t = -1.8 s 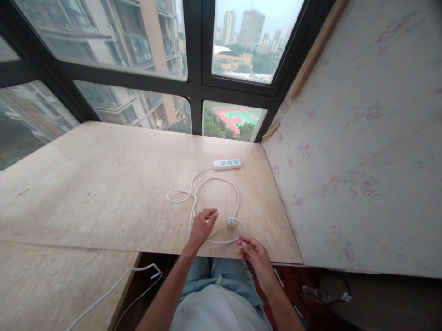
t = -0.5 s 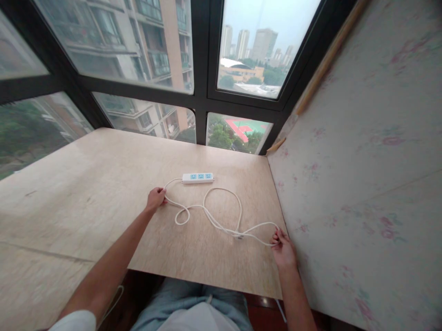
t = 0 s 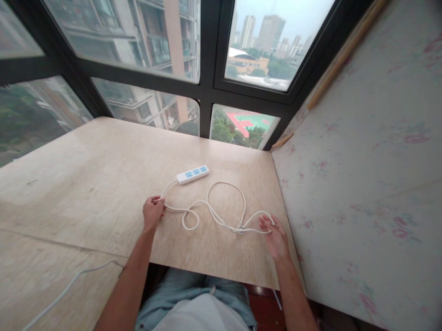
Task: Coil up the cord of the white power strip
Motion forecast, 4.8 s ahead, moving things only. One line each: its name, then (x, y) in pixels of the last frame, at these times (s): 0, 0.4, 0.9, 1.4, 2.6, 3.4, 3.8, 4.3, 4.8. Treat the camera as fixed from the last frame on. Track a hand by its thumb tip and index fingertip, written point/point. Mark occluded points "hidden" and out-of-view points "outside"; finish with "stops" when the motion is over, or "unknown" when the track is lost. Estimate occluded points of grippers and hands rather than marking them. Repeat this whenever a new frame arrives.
white power strip with cord: (208, 204) (208, 207) (207, 205) (209, 207) (205, 225) (219, 225) (219, 224) (216, 239) (221, 240)
left hand: (164, 198)/(161, 196) (153, 204)/(151, 200) (181, 205)/(181, 197) (223, 236)/(224, 229) (205, 237)/(203, 238) (202, 210)/(203, 206) (214, 220)/(216, 215) (229, 232)/(227, 225) (241, 234)/(245, 231)
right hand: (266, 221)/(271, 216) (269, 213)/(273, 202) (252, 208)/(257, 194) (240, 238)/(244, 221) (307, 222)/(308, 217) (309, 196)/(308, 192) (284, 209)/(276, 203) (274, 224)/(262, 223) (246, 235)/(242, 219)

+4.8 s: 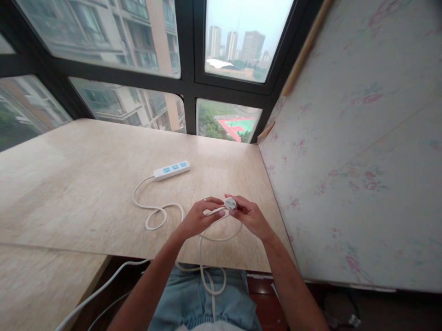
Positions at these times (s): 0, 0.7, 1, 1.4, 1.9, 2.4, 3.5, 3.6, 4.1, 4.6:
white power strip with cord: (202, 219) (211, 213) (218, 206) (221, 202) (209, 192) (211, 200) (209, 208) (209, 208) (207, 206) (207, 203)
left hand: (224, 212)/(229, 211) (213, 209)/(207, 197) (227, 278)/(228, 252) (210, 244)/(211, 248) (209, 219)/(208, 219) (224, 205)/(215, 187) (228, 201)/(227, 198) (227, 200)/(226, 196) (225, 207)/(219, 200) (246, 219)/(241, 219)
right hand: (229, 213)/(225, 198) (257, 188)/(260, 188) (277, 167)/(282, 173) (314, 147)/(319, 152) (281, 184)/(284, 188) (269, 196)/(263, 197) (266, 217)/(267, 206) (263, 217)/(264, 211) (264, 217)/(269, 216) (263, 216)/(267, 216)

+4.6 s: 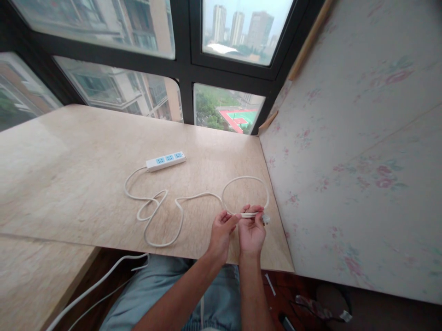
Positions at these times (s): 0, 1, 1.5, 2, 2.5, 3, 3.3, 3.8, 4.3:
white power strip with cord: (200, 196) (188, 192) (186, 205) (191, 196) (189, 194) (186, 187) (183, 185) (186, 186) (184, 192)
left hand: (240, 214)/(236, 214) (214, 203)/(217, 209) (218, 222)/(219, 234) (185, 184)/(183, 204) (153, 154)/(156, 163) (143, 157)/(144, 163) (143, 160)/(143, 166) (152, 162)/(150, 167) (164, 175)/(163, 181)
right hand: (259, 211)/(263, 211) (241, 241)/(249, 227) (231, 200)/(226, 190) (206, 203)/(200, 197) (231, 204)/(223, 209) (238, 188)/(235, 190) (236, 191)/(238, 192) (249, 185)/(249, 195) (220, 192)/(224, 178)

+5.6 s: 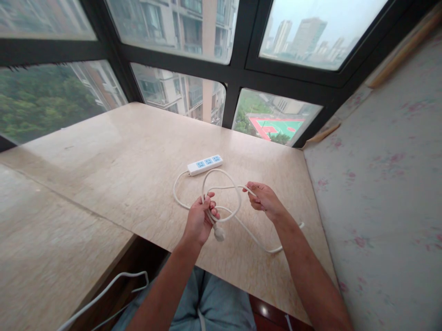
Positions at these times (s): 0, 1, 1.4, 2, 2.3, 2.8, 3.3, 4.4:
white power strip with cord: (215, 202) (216, 198) (215, 200) (214, 203) (213, 204) (203, 200) (206, 196) (215, 206)
left hand: (212, 198)/(213, 194) (197, 198)/(199, 214) (196, 201)/(201, 222) (183, 199)/(184, 225) (189, 203)/(190, 224) (183, 206)/(188, 228) (189, 198)/(199, 216) (230, 208)/(222, 199)
right hand: (247, 183)/(244, 192) (233, 213)/(231, 194) (231, 215)/(228, 212) (259, 221)/(262, 225) (249, 194)/(250, 198) (232, 194)/(231, 199) (229, 208)/(229, 186) (243, 191)/(239, 179)

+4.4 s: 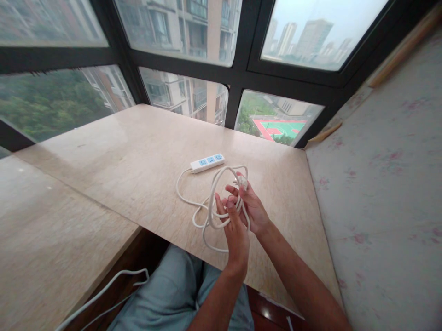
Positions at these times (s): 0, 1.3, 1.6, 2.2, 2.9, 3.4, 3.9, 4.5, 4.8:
white power strip with cord: (215, 200) (224, 211) (224, 212) (224, 212) (223, 214) (226, 212) (226, 208) stops
left hand: (230, 202)/(222, 194) (209, 198)/(211, 221) (209, 202)/(215, 210) (216, 207)/(212, 206) (209, 205)/(211, 202) (213, 200)/(213, 205) (202, 195)/(218, 202) (205, 206)/(208, 201) (207, 202)/(207, 201)
right hand: (242, 186)/(239, 175) (242, 198)/(232, 193) (239, 204)/(228, 201) (240, 207)/(227, 203) (236, 211)/(233, 208) (244, 201)/(234, 198) (245, 193)/(234, 191) stops

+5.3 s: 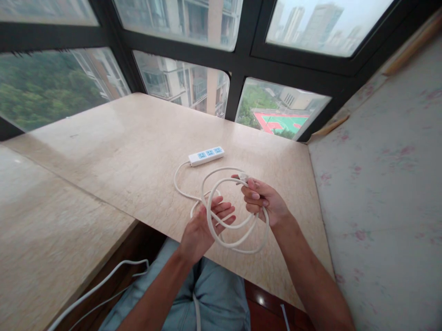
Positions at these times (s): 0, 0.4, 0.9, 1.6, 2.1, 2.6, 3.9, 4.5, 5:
white power strip with cord: (222, 200) (221, 199) (221, 198) (221, 197) (220, 194) (235, 199) (223, 226) stops
left hand: (205, 204)/(220, 199) (212, 209)/(219, 211) (210, 208)/(212, 214) (216, 212)/(218, 211) (209, 216)/(220, 226) (225, 217)/(230, 217) (220, 224)/(228, 244) (221, 223)/(217, 247) (221, 225)/(216, 251)
right hand: (247, 181)/(236, 178) (249, 180)/(239, 177) (251, 179)/(242, 175) (251, 178)/(242, 174) (261, 176)/(248, 168) (289, 180)/(276, 165) (242, 238)/(238, 218) (251, 244)/(251, 221) (252, 233)/(250, 233)

